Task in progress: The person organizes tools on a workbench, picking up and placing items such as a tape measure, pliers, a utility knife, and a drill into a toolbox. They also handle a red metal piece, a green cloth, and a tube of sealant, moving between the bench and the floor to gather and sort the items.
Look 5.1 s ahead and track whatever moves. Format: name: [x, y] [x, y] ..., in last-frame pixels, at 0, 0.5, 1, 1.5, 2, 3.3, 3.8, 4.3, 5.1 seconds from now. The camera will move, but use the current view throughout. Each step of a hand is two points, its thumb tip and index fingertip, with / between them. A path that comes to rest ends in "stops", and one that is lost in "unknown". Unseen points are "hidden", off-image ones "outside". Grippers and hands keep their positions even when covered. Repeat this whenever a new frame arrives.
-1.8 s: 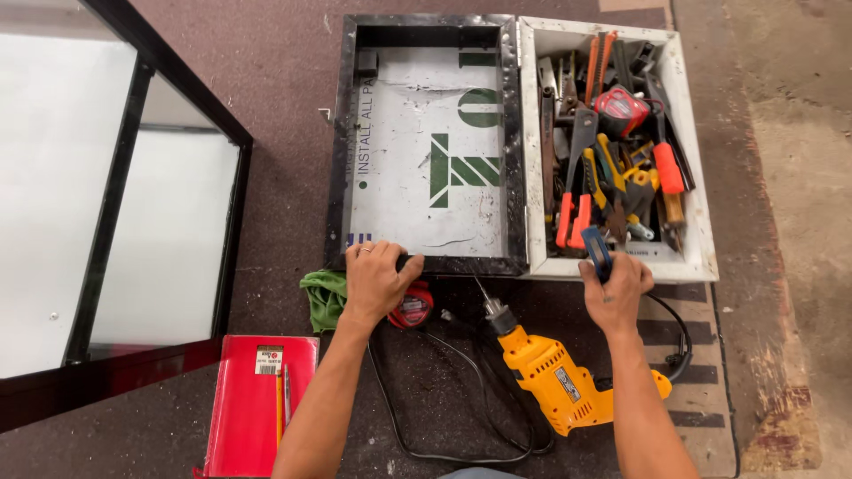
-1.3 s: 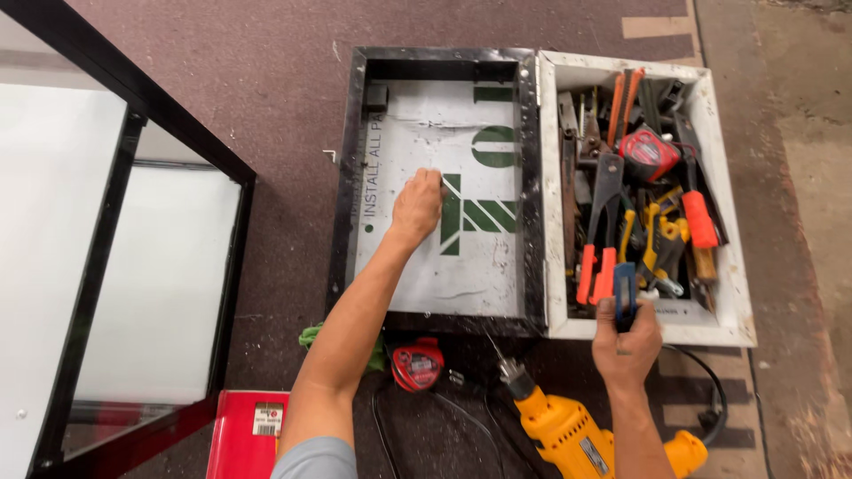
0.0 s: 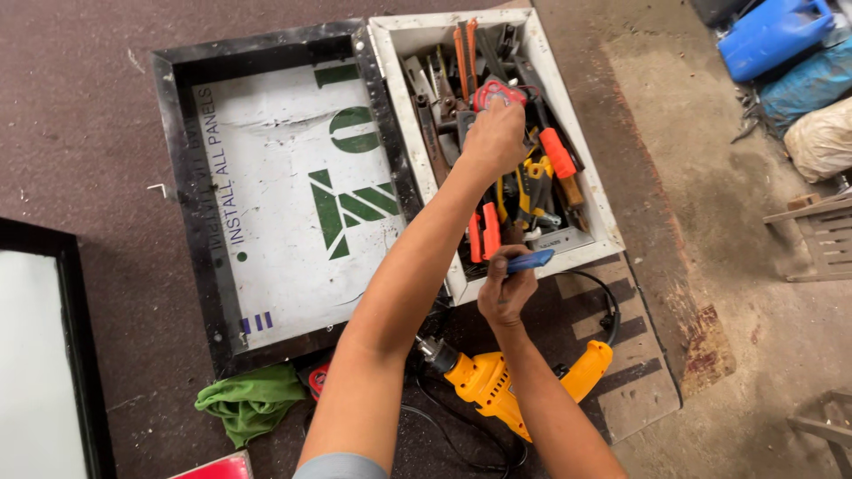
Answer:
blue utility knife: [528, 261] [513, 265] [519, 270] [583, 308] [548, 327] [621, 296] [490, 226] [610, 258] [409, 276]
black-framed toolbox lid: [293, 200] [293, 200] [293, 200] [309, 223] [409, 255] [627, 181] [525, 186] [396, 171] [467, 239]
left hand: [514, 148]/[515, 127] [462, 95]/[471, 79] [221, 293]/[188, 274] [236, 351]/[185, 333] [368, 380]/[324, 335] [647, 264]/[601, 214] [492, 279]/[425, 246] [249, 319]/[218, 307] [449, 356]/[383, 323]
right hand: [498, 254]/[498, 255] [488, 258]/[492, 259] [489, 267]/[509, 268] [557, 310]/[548, 312] [557, 339]/[540, 333] [622, 316]/[618, 297] [511, 234]/[502, 216] [610, 278]/[605, 259] [423, 268]/[413, 262]

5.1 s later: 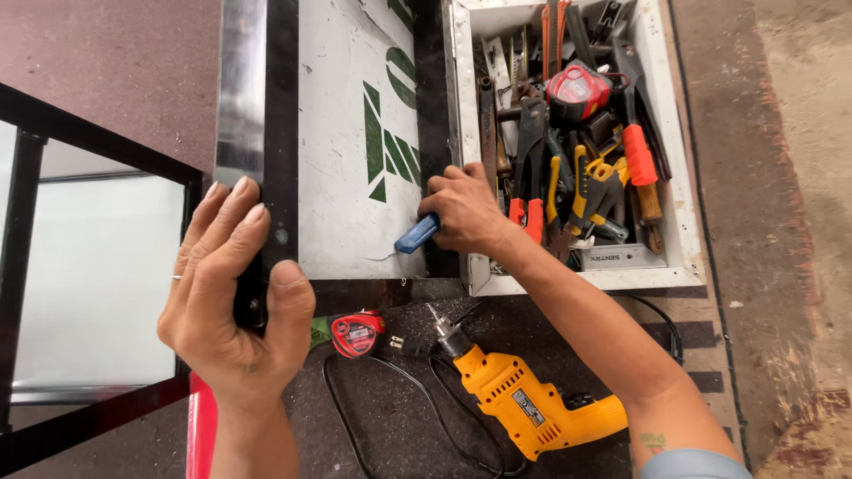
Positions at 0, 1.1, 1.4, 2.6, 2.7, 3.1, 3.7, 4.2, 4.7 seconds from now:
blue utility knife: [419, 233] [736, 341] [496, 282] hidden hidden hidden hidden hidden hidden
black-framed toolbox lid: [339, 140] [354, 160] [371, 169] stops
green cloth: [319, 331] [319, 331] [319, 331] [313, 224] [330, 219] stops
red tape measure: [357, 334] [357, 334] [357, 334] [343, 389] [355, 386] [256, 463] [249, 417] stops
red notebook with pencil: [202, 428] [202, 428] [202, 428] [202, 428] [202, 428] [252, 436] [309, 401] [284, 405] [303, 339]
yellow electric drill: [526, 403] [526, 403] [526, 403] [526, 403] [526, 403] [526, 403] [526, 403] [527, 421] [532, 408]
left hand: [287, 246]/[258, 210] [224, 227]/[231, 212] [265, 286]/[255, 272] [280, 275]/[268, 238] [259, 323]/[244, 291] [234, 473]/[193, 460] [299, 470]/[222, 447] [326, 463]/[231, 441] [365, 408]/[330, 394]
right hand: [435, 228]/[427, 220] [689, 345]/[723, 331] [492, 311]/[493, 275] [325, 443]/[324, 367] [332, 440]/[339, 365] outside/[237, 435] [281, 438]/[224, 410] [495, 456]/[527, 408] [522, 449]/[546, 375]

